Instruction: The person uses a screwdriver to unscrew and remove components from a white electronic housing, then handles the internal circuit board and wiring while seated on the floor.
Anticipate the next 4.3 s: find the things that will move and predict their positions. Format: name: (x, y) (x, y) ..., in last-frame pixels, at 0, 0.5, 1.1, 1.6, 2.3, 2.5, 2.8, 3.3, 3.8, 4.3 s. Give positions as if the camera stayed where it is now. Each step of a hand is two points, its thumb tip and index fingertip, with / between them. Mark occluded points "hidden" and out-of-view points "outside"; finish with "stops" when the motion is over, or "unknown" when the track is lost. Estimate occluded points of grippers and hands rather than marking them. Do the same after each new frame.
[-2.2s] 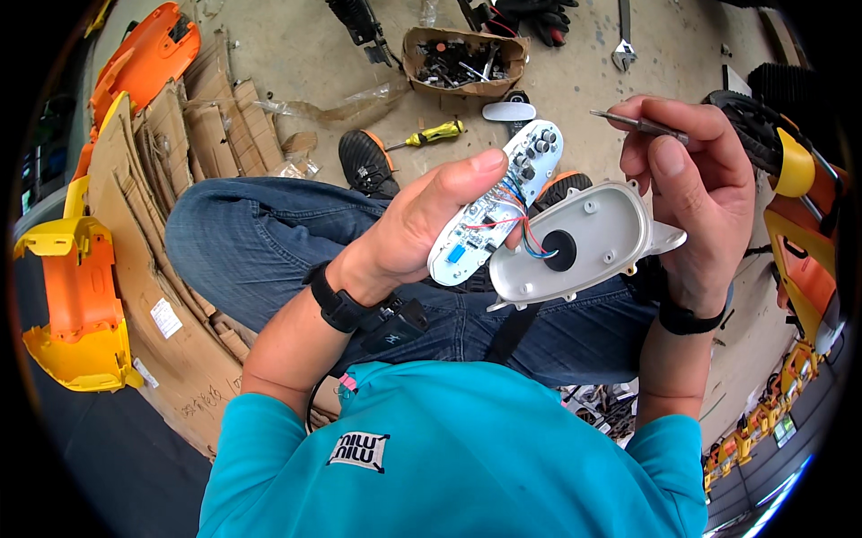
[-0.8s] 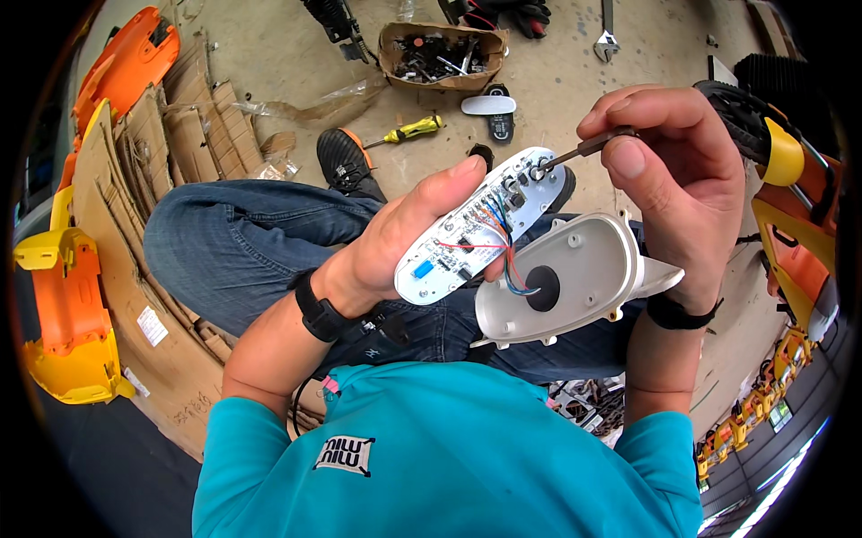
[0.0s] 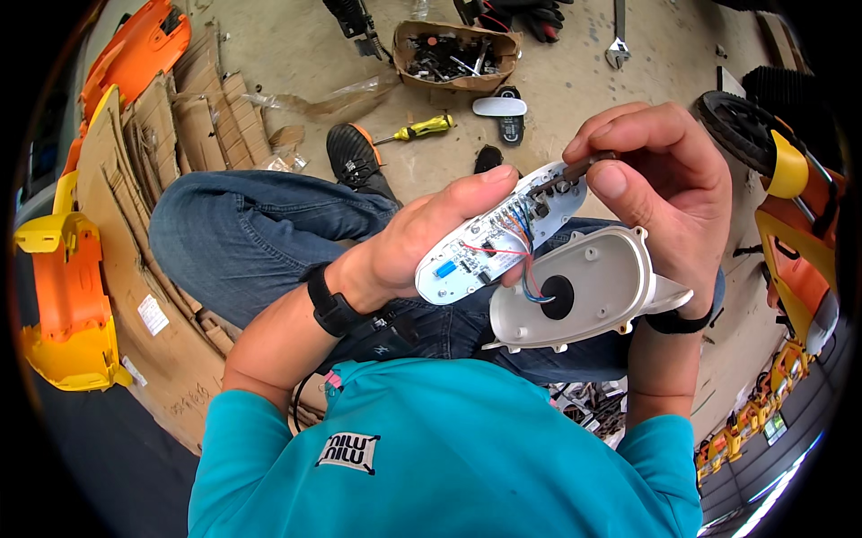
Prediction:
thin metal screwdriver bit: (571, 172) (558, 184) (555, 185) (555, 184) stops
right hand: (596, 178)/(602, 143) (581, 188)/(586, 153) (578, 191)/(583, 156) unknown

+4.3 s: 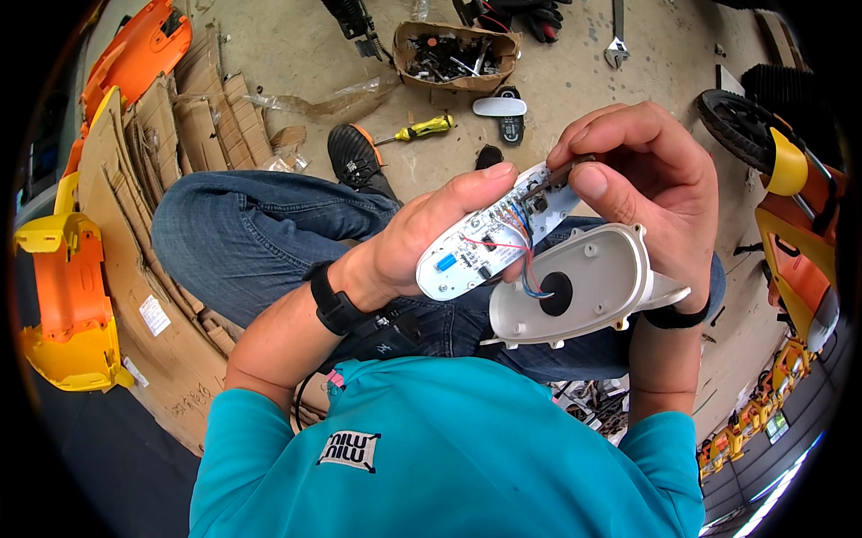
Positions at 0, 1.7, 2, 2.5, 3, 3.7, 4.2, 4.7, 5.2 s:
thin metal screwdriver bit: (559, 175) (576, 157) (580, 157) (575, 163) (576, 162) (581, 157) (590, 148) (593, 146) (586, 150)
left hand: (494, 154)/(533, 242) (492, 154)/(538, 229) (492, 156)/(539, 228) (492, 154)/(538, 229) (492, 156)/(535, 232) (492, 156)/(537, 230) (489, 156)/(538, 219) (488, 158)/(538, 217) (489, 156)/(543, 211)
right hand: (580, 179)/(584, 148) (603, 155)/(599, 128) (611, 156)/(605, 127) (599, 157)/(596, 130) (600, 159)/(597, 129) (607, 147)/(601, 123) (618, 137)/(611, 111) (621, 133)/(613, 108) (610, 141)/(608, 116)

